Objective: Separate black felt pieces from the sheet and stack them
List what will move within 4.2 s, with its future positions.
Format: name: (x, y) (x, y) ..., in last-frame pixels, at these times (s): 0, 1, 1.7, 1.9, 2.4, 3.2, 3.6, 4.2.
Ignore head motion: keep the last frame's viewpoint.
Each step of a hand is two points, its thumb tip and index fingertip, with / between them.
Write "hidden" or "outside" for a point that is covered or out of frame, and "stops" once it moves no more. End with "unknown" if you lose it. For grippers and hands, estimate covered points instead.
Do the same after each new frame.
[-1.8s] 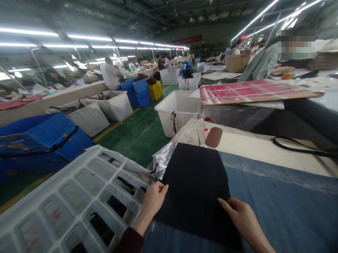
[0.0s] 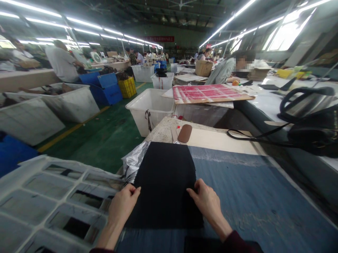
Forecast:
left hand: (138, 188)/(135, 195) (138, 188)/(135, 195) (138, 188)/(135, 194) (138, 188)/(135, 194) (138, 188)/(135, 194) (138, 188)/(135, 193) (138, 189)/(135, 189) (142, 194)/(147, 190)
right hand: (191, 189)/(196, 190) (190, 182)/(189, 179) (189, 182)/(189, 179) (189, 182)/(189, 179) (188, 181)/(192, 186) (189, 183)/(193, 189) (189, 183)/(192, 188) (193, 204)/(198, 206)

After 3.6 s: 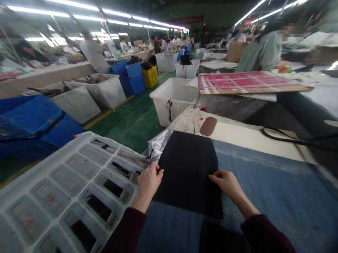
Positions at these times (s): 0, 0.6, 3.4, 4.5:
black felt piece: hidden outside (190, 207) (186, 190)
left hand: (161, 170)/(159, 170) (166, 175)/(169, 173) (165, 182)/(159, 191) (163, 170)/(160, 177)
right hand: (211, 175)/(214, 180) (217, 195)/(222, 198) (221, 202)/(221, 212) (213, 187)/(215, 197)

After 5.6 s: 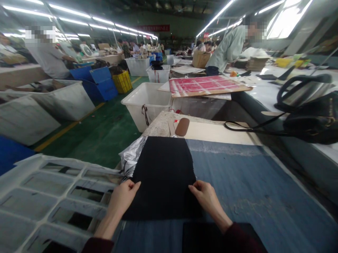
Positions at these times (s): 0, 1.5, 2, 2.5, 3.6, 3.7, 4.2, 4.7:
black felt piece: (211, 238) hidden outside (169, 228) (163, 194) (163, 193) stops
left hand: (139, 180)/(135, 189) outside/(192, 247) outside (141, 212)/(135, 227) (135, 184)/(134, 190) (135, 184)/(134, 189) (136, 183)/(134, 191) (137, 184)/(133, 188)

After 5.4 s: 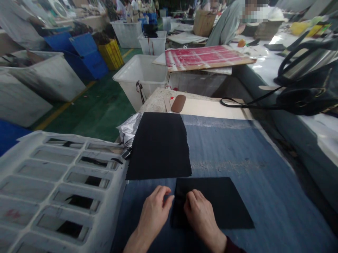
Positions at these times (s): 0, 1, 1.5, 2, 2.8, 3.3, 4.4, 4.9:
black felt piece: (212, 202) (202, 211) (195, 217) (166, 180) (158, 157) (158, 156) (162, 155) (164, 158)
left hand: (170, 196)/(172, 195) (179, 198)/(183, 192) (191, 204)/(193, 206) (144, 170)/(140, 181) (136, 152)/(136, 157) (137, 151)/(136, 157) (158, 165)/(161, 163) (158, 166)/(161, 163)

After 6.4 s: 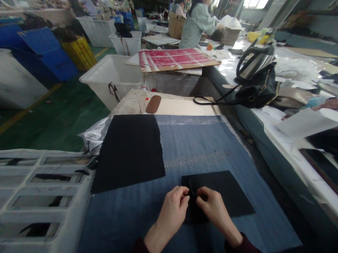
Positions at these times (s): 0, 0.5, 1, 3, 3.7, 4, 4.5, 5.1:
black felt piece: (217, 195) (214, 200) (202, 198) (127, 171) (127, 171) (127, 166) (128, 166) (126, 161)
left hand: (186, 197)/(191, 194) (205, 199)/(203, 196) (203, 197)/(198, 192) (104, 166)/(99, 176) (101, 164)/(100, 170) (103, 164)/(101, 171) (103, 164)/(101, 171) (125, 173)/(128, 169)
right hand: (200, 198)/(197, 199) (221, 200)/(221, 202) (203, 200)/(204, 202) (152, 165)/(157, 172) (151, 162)/(158, 169) (153, 161)/(160, 168) (156, 161)/(159, 167) (156, 162)/(159, 166)

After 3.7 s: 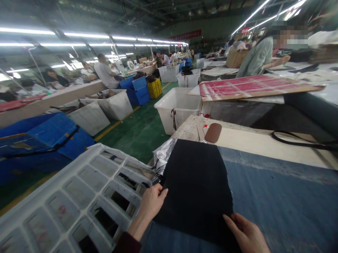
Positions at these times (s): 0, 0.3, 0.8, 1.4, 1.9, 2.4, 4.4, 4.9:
black felt piece: (193, 214) (193, 207) (193, 206) (194, 200) (196, 204) stops
left hand: (166, 189)/(164, 195) (167, 189)/(164, 196) (167, 189)/(164, 196) (190, 215)/(192, 210) (209, 234)/(210, 231) outside unknown
right hand: (224, 216)/(231, 232) (225, 215)/(234, 231) (227, 215)/(233, 230) (231, 219)/(234, 229) outside outside unknown

